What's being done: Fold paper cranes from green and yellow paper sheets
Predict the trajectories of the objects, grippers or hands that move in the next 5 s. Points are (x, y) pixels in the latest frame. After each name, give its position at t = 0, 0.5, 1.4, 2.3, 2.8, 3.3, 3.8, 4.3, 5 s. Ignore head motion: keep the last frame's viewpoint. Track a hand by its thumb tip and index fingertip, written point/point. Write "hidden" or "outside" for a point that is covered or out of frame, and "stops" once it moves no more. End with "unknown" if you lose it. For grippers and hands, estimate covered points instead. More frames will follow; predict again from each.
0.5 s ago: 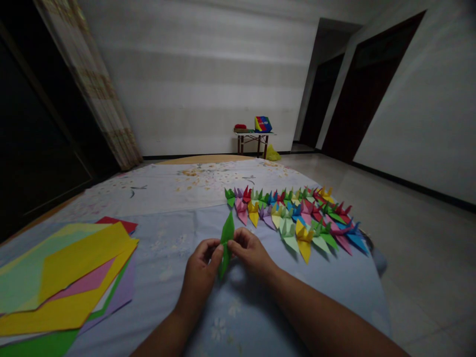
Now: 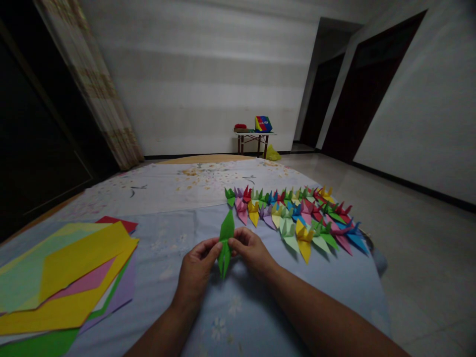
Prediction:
green folded paper: (225, 243) (226, 248) (234, 269) (234, 264) (236, 265) (234, 270) (234, 270) (232, 269) (235, 265)
left hand: (224, 244)/(223, 240) (227, 245)/(228, 242) (232, 266)/(234, 263) (233, 285)/(240, 272) (231, 286)/(240, 276) (232, 276)/(241, 269) (230, 277)/(239, 270) (223, 279)/(238, 267) (240, 256)/(240, 260)
right hand: (228, 240)/(232, 240) (227, 247)/(231, 243) (232, 256)/(239, 253) (232, 240)/(238, 241) (226, 241)/(235, 238) (235, 267)/(242, 261) (237, 271)/(243, 260) (237, 304)/(238, 283) (234, 246)/(235, 241)

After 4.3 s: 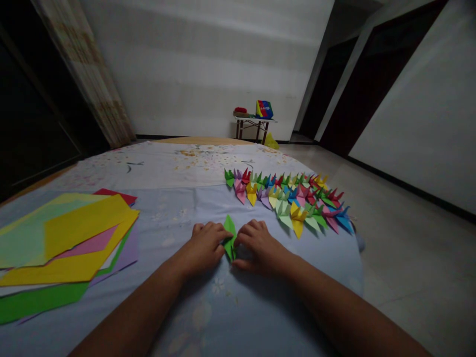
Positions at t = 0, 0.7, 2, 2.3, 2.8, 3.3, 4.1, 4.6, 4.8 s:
green folded paper: (230, 240) (234, 234) (237, 248) (237, 250) (235, 249) (238, 251) stops
left hand: (221, 248)/(235, 239) (239, 227)/(238, 231) (244, 236)/(239, 244) (243, 236)/(238, 243) (241, 238)/(234, 246) (235, 250)/(244, 243) (227, 256)/(243, 242) stops
right hand: (233, 267)/(234, 251) (234, 217)/(234, 214) (234, 224)/(238, 229) (236, 221)/(239, 225) (235, 226)/(238, 227) (235, 228)/(239, 228) (238, 224)/(240, 221) (237, 221)/(239, 221) (240, 216)/(241, 216)

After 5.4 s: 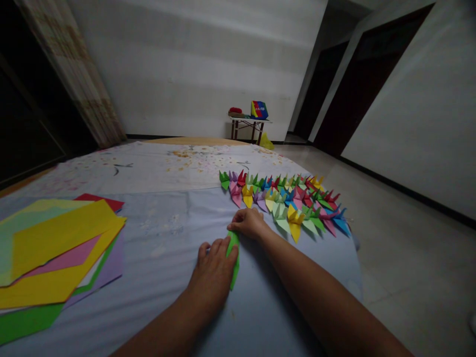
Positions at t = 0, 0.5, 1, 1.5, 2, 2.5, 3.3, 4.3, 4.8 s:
left hand: (224, 262)/(238, 249) (226, 262)/(238, 250) (231, 266)/(239, 249) (229, 265)/(238, 246) (231, 265)/(237, 248) (231, 273)/(241, 250) (225, 286)/(233, 240) (233, 257)/(238, 250) (233, 258)/(238, 251)
right hand: (227, 228)/(234, 226) (229, 224)/(236, 223) (231, 233)/(241, 231) (231, 234)/(241, 231) (233, 238)/(239, 230) (238, 242)/(240, 232) (243, 264)/(233, 241) (243, 258)/(235, 249) (241, 253)/(237, 251)

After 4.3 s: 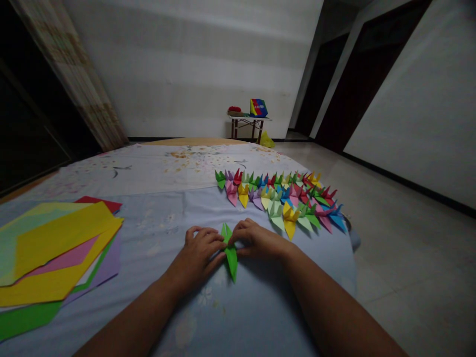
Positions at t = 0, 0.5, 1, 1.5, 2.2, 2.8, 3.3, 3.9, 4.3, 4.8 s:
left hand: (225, 256)/(231, 249) (226, 256)/(231, 250) (226, 245)/(224, 252) (225, 245)/(222, 248) (225, 244)/(225, 230) (224, 246)/(228, 236) (226, 251)/(234, 246) (227, 251)/(232, 252) stops
right hand: (236, 256)/(228, 248) (234, 251)/(230, 249) (231, 245)/(235, 244) (230, 241)/(236, 243) (229, 242)/(233, 241) (228, 239)/(237, 237) (229, 236)/(236, 236) (226, 224)/(237, 226) (224, 218)/(232, 220) (223, 220)/(233, 221)

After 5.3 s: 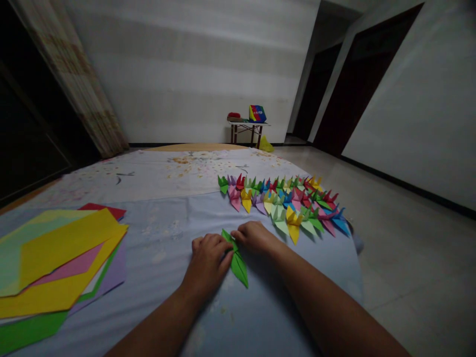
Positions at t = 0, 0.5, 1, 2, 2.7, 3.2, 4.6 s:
green folded paper: (237, 260) (236, 259) (229, 246) (224, 259) (224, 257) (224, 256) (223, 239)
left hand: (231, 254)/(235, 251) (230, 251)/(227, 254) (226, 234)/(222, 235) (223, 243)/(223, 240) (223, 250)/(226, 248) (217, 257)/(226, 250) (221, 247)/(219, 250)
right hand: (232, 233)/(239, 243) (229, 236)/(235, 245) (230, 224)/(224, 232) (228, 255)/(220, 250) (230, 252)/(223, 252) (230, 255)/(226, 251) (227, 245)/(233, 247)

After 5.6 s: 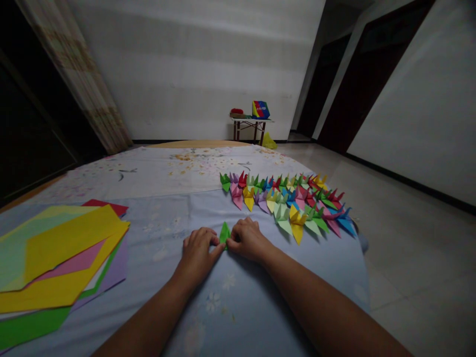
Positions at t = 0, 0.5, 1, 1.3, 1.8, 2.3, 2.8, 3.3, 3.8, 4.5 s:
left hand: (222, 245)/(219, 247) (223, 246)/(227, 234) (222, 246)/(229, 234) (222, 247)/(229, 235) (223, 248)/(229, 237) (223, 250)/(229, 236) (223, 249)/(229, 237) (223, 247)/(228, 237) (223, 247)/(228, 236) (221, 247)/(224, 240)
right hand: (228, 242)/(234, 243) (229, 240)/(234, 242) (229, 234)/(233, 235) (228, 234)/(231, 235) (229, 236)/(229, 234) (222, 228)/(228, 227) (229, 235)/(236, 230) (231, 245)/(236, 237) (232, 231)/(237, 233) (231, 242)/(235, 235)

